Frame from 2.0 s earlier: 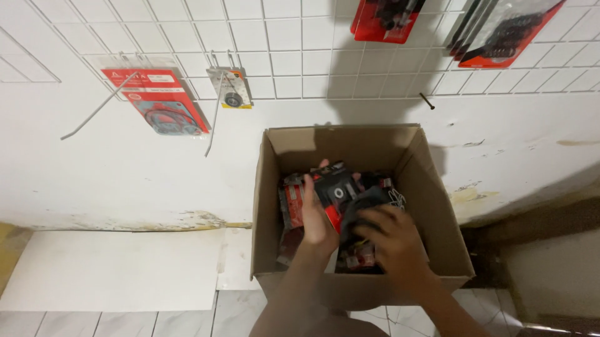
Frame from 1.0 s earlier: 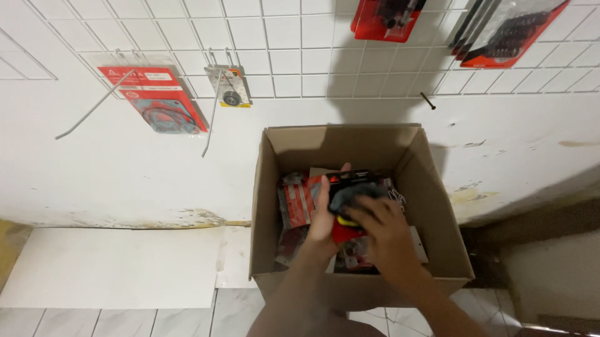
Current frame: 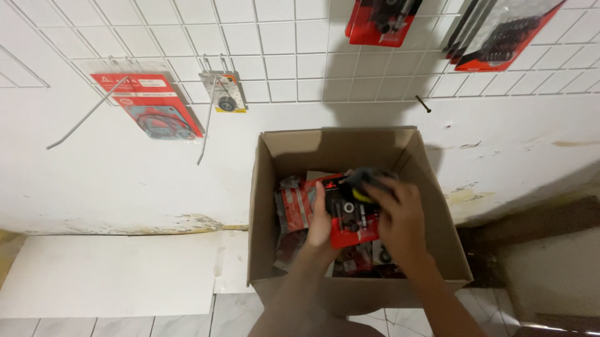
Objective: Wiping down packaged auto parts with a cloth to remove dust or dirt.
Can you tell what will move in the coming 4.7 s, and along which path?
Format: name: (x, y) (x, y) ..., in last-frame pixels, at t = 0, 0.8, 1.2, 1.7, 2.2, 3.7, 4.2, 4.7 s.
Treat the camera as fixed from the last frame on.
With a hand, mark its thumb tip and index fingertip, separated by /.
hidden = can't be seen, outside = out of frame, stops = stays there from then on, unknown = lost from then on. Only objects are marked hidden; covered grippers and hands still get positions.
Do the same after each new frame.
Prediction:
black and red auto parts blister pack: (352, 212) (340, 202) (338, 202) (355, 216) (353, 217) (347, 201) (352, 216) (353, 218)
dark gray and yellow cloth: (368, 184) (366, 216) (369, 214) (359, 191) (353, 185) (353, 207) (365, 185) (371, 183)
left hand: (317, 183)/(353, 174) (302, 185)/(334, 168) (300, 185)/(328, 166) (326, 182)/(360, 188) (326, 183)/(360, 189) (315, 187)/(352, 191) (322, 185)/(349, 188) (324, 188)/(361, 188)
right hand: (388, 205)/(363, 184) (386, 250)/(366, 221) (391, 244)/(370, 220) (383, 200)/(358, 190) (379, 195)/(354, 187) (367, 238)/(344, 216) (388, 203)/(359, 185) (389, 210)/(371, 183)

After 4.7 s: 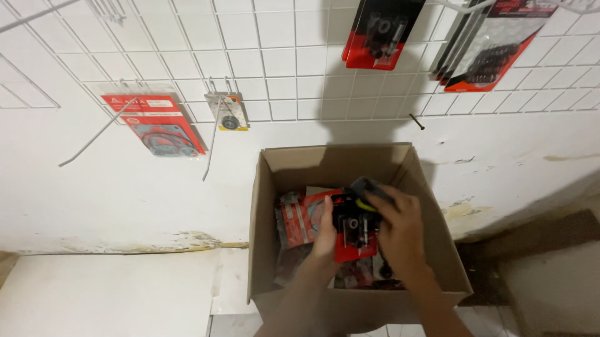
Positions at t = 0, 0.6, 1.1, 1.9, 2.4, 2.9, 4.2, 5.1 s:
black and red auto parts blister pack: (353, 227) (349, 232) (356, 225) (354, 225) (349, 231) (350, 227) (346, 216) (340, 221)
dark gray and yellow cloth: (369, 194) (353, 209) (372, 194) (370, 193) (352, 203) (356, 216) (368, 216) (393, 207)
left hand: (324, 199)/(360, 199) (327, 202)/(356, 202) (327, 200)/(355, 198) (326, 200)/(349, 198) (330, 205)/(355, 201) (331, 202)/(357, 209) (318, 196)/(359, 193) (342, 200)/(321, 200)
right hand: (387, 220)/(369, 193) (369, 239)/(347, 213) (386, 225)/(371, 194) (383, 223)/(369, 195) (365, 232)/(349, 205) (364, 248)/(351, 233) (366, 244)/(355, 225) (413, 183)/(413, 180)

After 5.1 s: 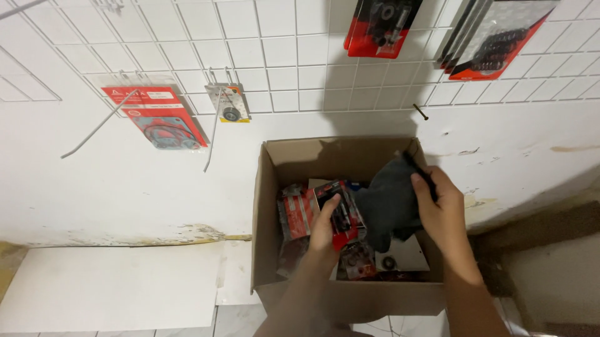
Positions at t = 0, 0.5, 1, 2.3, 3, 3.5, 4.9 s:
dark gray and yellow cloth: (394, 200) (365, 213) (381, 209) (362, 187) (387, 205) (383, 209) (400, 194)
left hand: (342, 194)/(321, 194) (334, 198)/(339, 196) (312, 181)/(340, 184) (327, 184)/(356, 191) (312, 187)/(348, 183) (324, 189)/(338, 191) (319, 186)/(347, 186)
right hand: (414, 175)/(414, 173) (372, 199)/(387, 175) (381, 208)/(402, 188) (355, 201)/(360, 166) (396, 195)/(394, 182) (408, 193)/(400, 184) (396, 183)/(406, 169)

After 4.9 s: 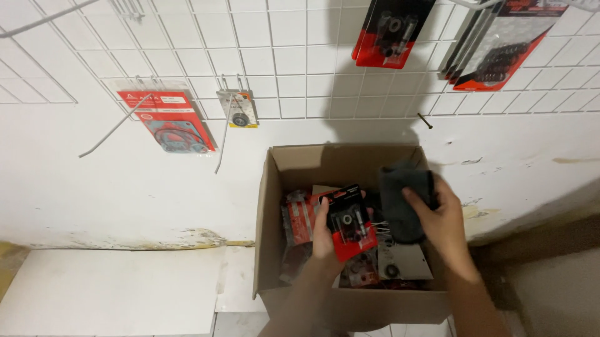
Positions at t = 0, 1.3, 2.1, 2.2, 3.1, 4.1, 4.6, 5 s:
black and red auto parts blister pack: (350, 223) (355, 221) (350, 209) (349, 209) (353, 216) (358, 210) (349, 205) (351, 183)
dark gray and yellow cloth: (406, 202) (379, 238) (348, 212) (346, 226) (371, 192) (334, 216) (334, 212) (345, 190)
left hand: (326, 192)/(354, 193) (330, 202)/(325, 194) (326, 202)/(354, 191) (324, 204)/(353, 194) (333, 207)/(355, 206) (335, 209)/(351, 191) (336, 216)/(351, 201) (338, 164)/(359, 172)
right hand: (403, 191)/(412, 178) (370, 244)/(383, 215) (355, 255)/(346, 222) (347, 262)/(335, 234) (361, 210)/(379, 178) (310, 255)/(324, 213) (322, 241)/(330, 201) (332, 220)/(343, 179)

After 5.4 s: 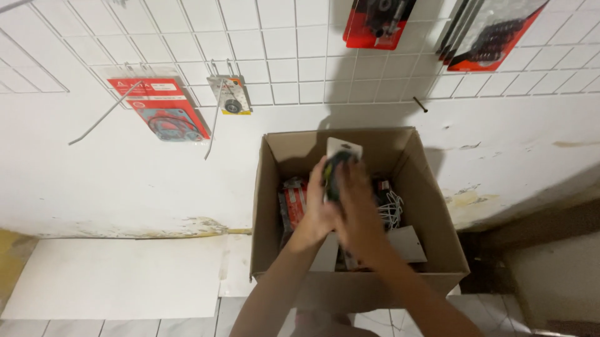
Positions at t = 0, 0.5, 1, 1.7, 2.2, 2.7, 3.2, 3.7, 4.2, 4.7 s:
black and red auto parts blister pack: (342, 170) (352, 181) (354, 183) (363, 185) (360, 194) (364, 183) (360, 179) (355, 175) (378, 174) (357, 168)
dark gray and yellow cloth: (338, 175) (372, 150) (377, 154) (351, 168) (361, 163) (337, 200) (339, 200) (364, 176) (400, 207) (359, 164)
left hand: (333, 151)/(348, 164) (339, 165)/(352, 177) (342, 168)/(359, 174) (353, 202)/(358, 178) (347, 176)/(362, 179) (353, 175)/(369, 178) (343, 173)/(367, 167) (347, 171)/(359, 148) (361, 178)/(361, 173) (340, 173)/(359, 175)
right hand: (329, 200)/(341, 162) (352, 177)/(370, 140) (358, 179)/(378, 143) (355, 204)/(345, 179) (361, 192)/(356, 160) (350, 226)/(341, 206) (348, 224)/(338, 197) (338, 203)/(367, 160) (401, 187)/(397, 182) (356, 184)/(363, 149)

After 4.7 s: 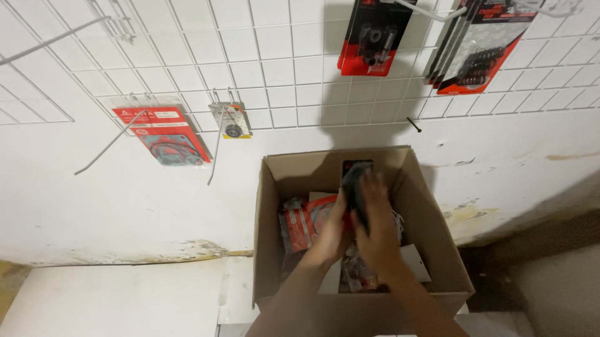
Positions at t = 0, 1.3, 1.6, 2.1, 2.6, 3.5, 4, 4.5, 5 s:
black and red auto parts blister pack: (354, 194) (346, 192) (346, 195) (339, 190) (344, 192) (353, 195) (354, 205) (349, 200) (342, 199)
dark gray and yellow cloth: (356, 191) (342, 201) (347, 203) (341, 203) (351, 198) (356, 187) (361, 178) (353, 173) (345, 178)
left hand: (338, 200)/(356, 201) (327, 192)/(355, 194) (329, 194)/(356, 188) (320, 173)/(346, 181) (326, 178)/(350, 185) (336, 193)/(363, 189) (338, 193)/(367, 192) (332, 190)/(351, 191) (331, 183)/(352, 188)
right hand: (354, 211)/(360, 178) (345, 232)/(344, 200) (345, 230)/(350, 195) (339, 228)/(340, 195) (344, 223)/(351, 190) (356, 217)/(357, 186) (356, 198)/(355, 173) (352, 194)/(348, 169) (348, 204)/(345, 179)

